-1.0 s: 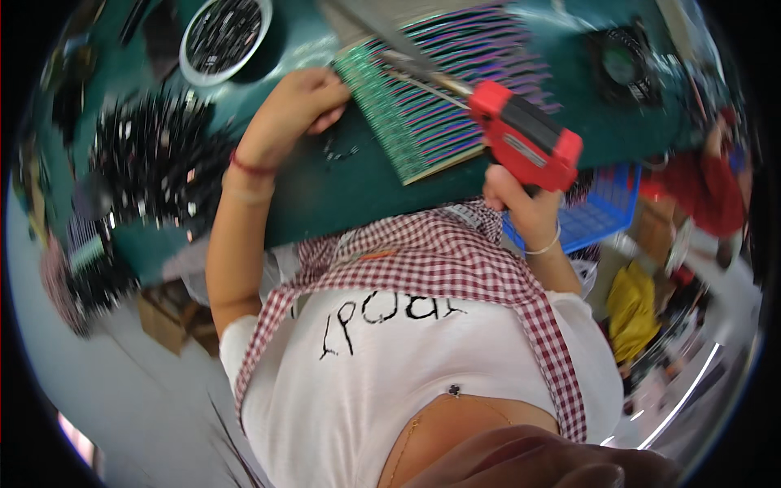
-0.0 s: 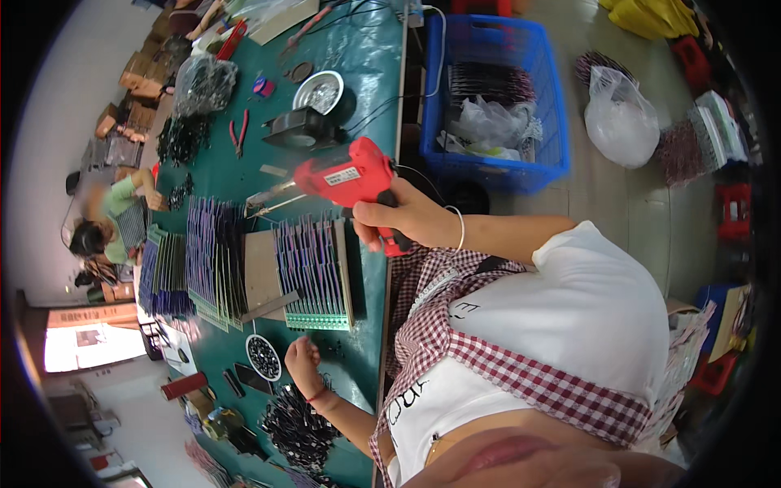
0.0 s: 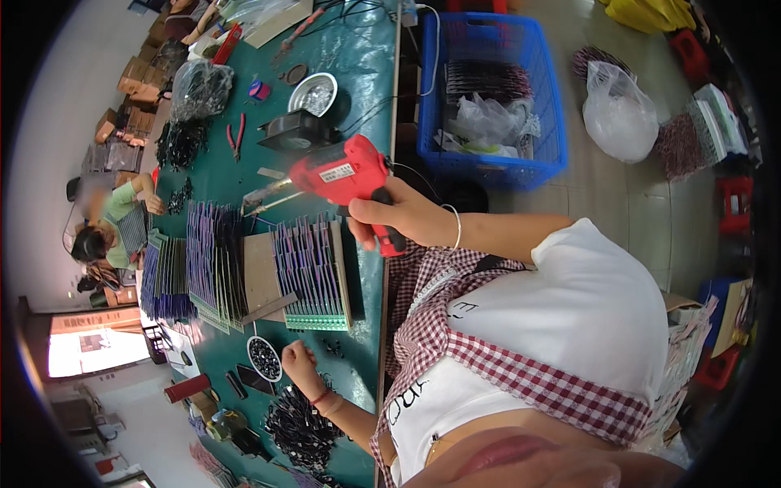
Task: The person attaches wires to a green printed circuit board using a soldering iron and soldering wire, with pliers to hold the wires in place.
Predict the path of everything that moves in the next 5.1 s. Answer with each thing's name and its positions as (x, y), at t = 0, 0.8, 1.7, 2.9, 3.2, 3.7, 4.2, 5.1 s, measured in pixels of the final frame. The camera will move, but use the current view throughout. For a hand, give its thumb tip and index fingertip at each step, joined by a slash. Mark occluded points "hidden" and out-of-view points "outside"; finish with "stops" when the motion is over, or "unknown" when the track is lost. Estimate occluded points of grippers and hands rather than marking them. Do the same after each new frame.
red and black soldering gun: (347, 178) (370, 169) (392, 172) (393, 189) (393, 186) (399, 177) (407, 164) (433, 170)
left hand: (297, 334)/(306, 339) (412, 222)/(413, 212) (452, 222)/(424, 207) (456, 245)/(431, 207) (456, 243)/(434, 210) (455, 236)/(440, 209) (458, 227)/(442, 191) (479, 231)/(452, 201)
right hand: (352, 213)/(360, 229) (470, 152)/(455, 112) (441, 239)/(415, 196) (437, 246)/(421, 212) (436, 245)/(421, 212) (440, 240)/(426, 209) (451, 228)/(438, 187) outside

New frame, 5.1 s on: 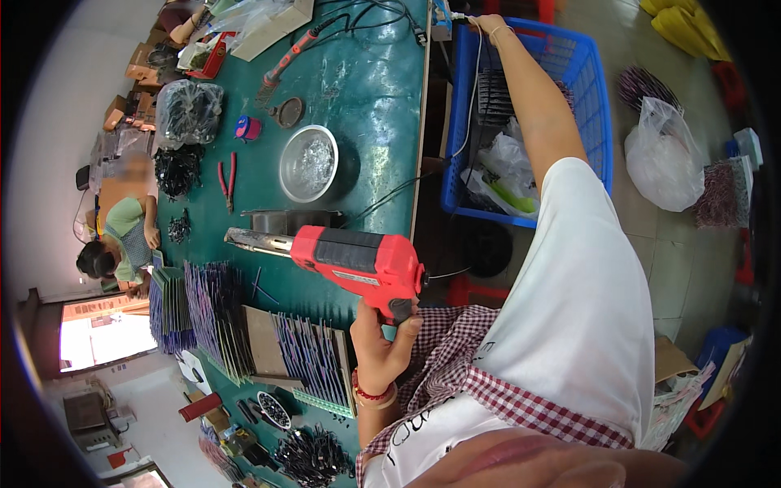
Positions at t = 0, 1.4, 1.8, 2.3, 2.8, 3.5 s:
red and black soldering gun: (364, 265) (433, 229) (405, 295) (409, 136) (333, 77) hidden
left hand: (405, 313)/(381, 290) (470, 316)/(451, 292) (416, 428)/(402, 413) outside outside outside
right hand: (432, 30)/(440, 34) (511, 329)/(450, 248) (405, 340)/(379, 306) (403, 148)/(377, 152) (319, 68)/(325, 78) (204, 357)/(203, 340)

